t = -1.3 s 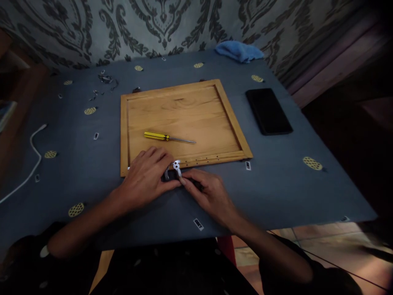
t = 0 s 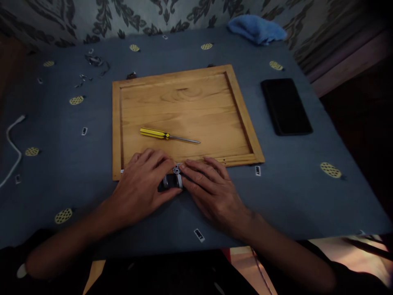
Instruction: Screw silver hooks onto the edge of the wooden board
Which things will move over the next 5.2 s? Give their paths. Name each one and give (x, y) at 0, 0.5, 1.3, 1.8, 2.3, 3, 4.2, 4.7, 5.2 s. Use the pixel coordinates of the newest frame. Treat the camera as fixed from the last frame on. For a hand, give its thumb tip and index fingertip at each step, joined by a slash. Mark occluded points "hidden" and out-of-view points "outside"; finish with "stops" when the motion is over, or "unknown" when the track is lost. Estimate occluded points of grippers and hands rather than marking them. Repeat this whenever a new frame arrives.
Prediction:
silver hook rail: (167, 177) (167, 177) (165, 174) (166, 175) (166, 176) (164, 172) (166, 176) (165, 175) (152, 176)
left hand: (180, 184)/(175, 171) (179, 183)/(176, 170) (178, 185)/(173, 169) (179, 184)/(173, 171) (180, 184)/(173, 172) (177, 187)/(170, 170) (179, 183)/(174, 171) (178, 184)/(173, 170) (104, 117)/(105, 120)

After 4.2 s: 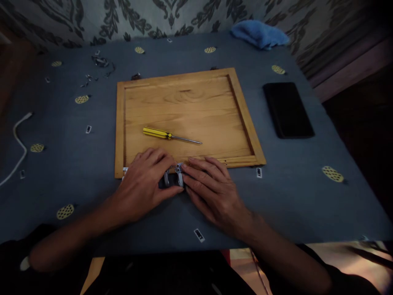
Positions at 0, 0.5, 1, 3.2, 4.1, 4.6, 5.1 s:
silver hook rail: (167, 175) (167, 174) (153, 175) stops
left hand: (180, 182)/(176, 171) (179, 183)/(174, 170) (109, 116)/(110, 118) unknown

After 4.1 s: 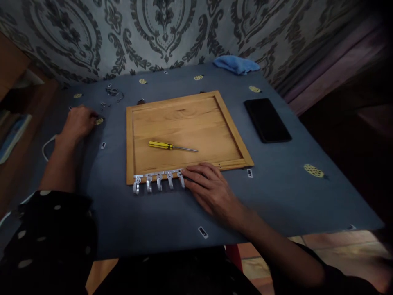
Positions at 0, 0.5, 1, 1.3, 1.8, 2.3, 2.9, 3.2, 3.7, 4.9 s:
small screw: hidden hidden (102, 120) (102, 120) (111, 120) (179, 163) (180, 169) stops
left hand: (93, 117)/(97, 116) (93, 117)/(96, 115) (99, 122)/(100, 122) (100, 120)/(100, 121) (113, 122)/(113, 119) (180, 164)/(181, 161) (183, 167)/(183, 165) (182, 169)/(184, 166) (174, 158)/(174, 156) (142, 193)/(141, 177)

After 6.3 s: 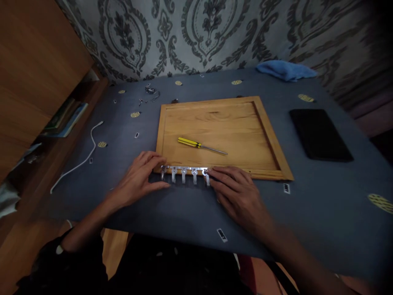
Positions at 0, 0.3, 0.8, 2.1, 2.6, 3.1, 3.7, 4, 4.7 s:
silver hook rail: (184, 173) (188, 172) (196, 175) (199, 175) stops
yellow-handled screwdriver: (199, 145) (199, 145) (199, 145) (200, 142) (255, 143) (234, 151) (231, 152) stops
left hand: (170, 183)/(167, 162) (194, 190)/(193, 164) (207, 188)/(210, 155) (206, 186)/(206, 165) stops
right hand: (215, 186)/(205, 182) (215, 187)/(202, 182) (213, 188)/(203, 181) (201, 142)/(194, 138) (240, 143)/(247, 141) (220, 153)/(229, 155) (217, 154)/(227, 156) stops

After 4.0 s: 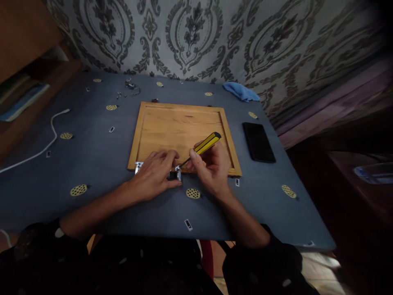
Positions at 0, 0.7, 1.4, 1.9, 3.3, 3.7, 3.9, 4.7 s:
right hand: (188, 152)/(196, 154) (189, 151)/(196, 152) (193, 149)/(193, 139) (189, 150)/(196, 148) (198, 149)/(197, 147) (194, 150)/(195, 150) (189, 153)/(194, 150) (188, 153)/(192, 153)

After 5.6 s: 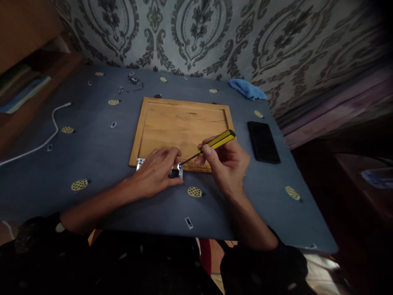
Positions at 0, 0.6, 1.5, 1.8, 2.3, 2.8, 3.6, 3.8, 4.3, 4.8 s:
left hand: (180, 180)/(180, 161) (180, 180)/(180, 161) (180, 180)/(180, 160) (179, 180)/(180, 160) (180, 180)/(180, 161) (183, 181)/(180, 171) stops
right hand: (201, 145)/(204, 145) (189, 152)/(199, 151) (197, 147)/(200, 151) (196, 148)/(200, 151) (194, 148)/(202, 149) (194, 145)/(208, 150) (194, 147)/(206, 150) (194, 149)/(202, 147) (198, 148)/(200, 148) (200, 150)/(197, 145)

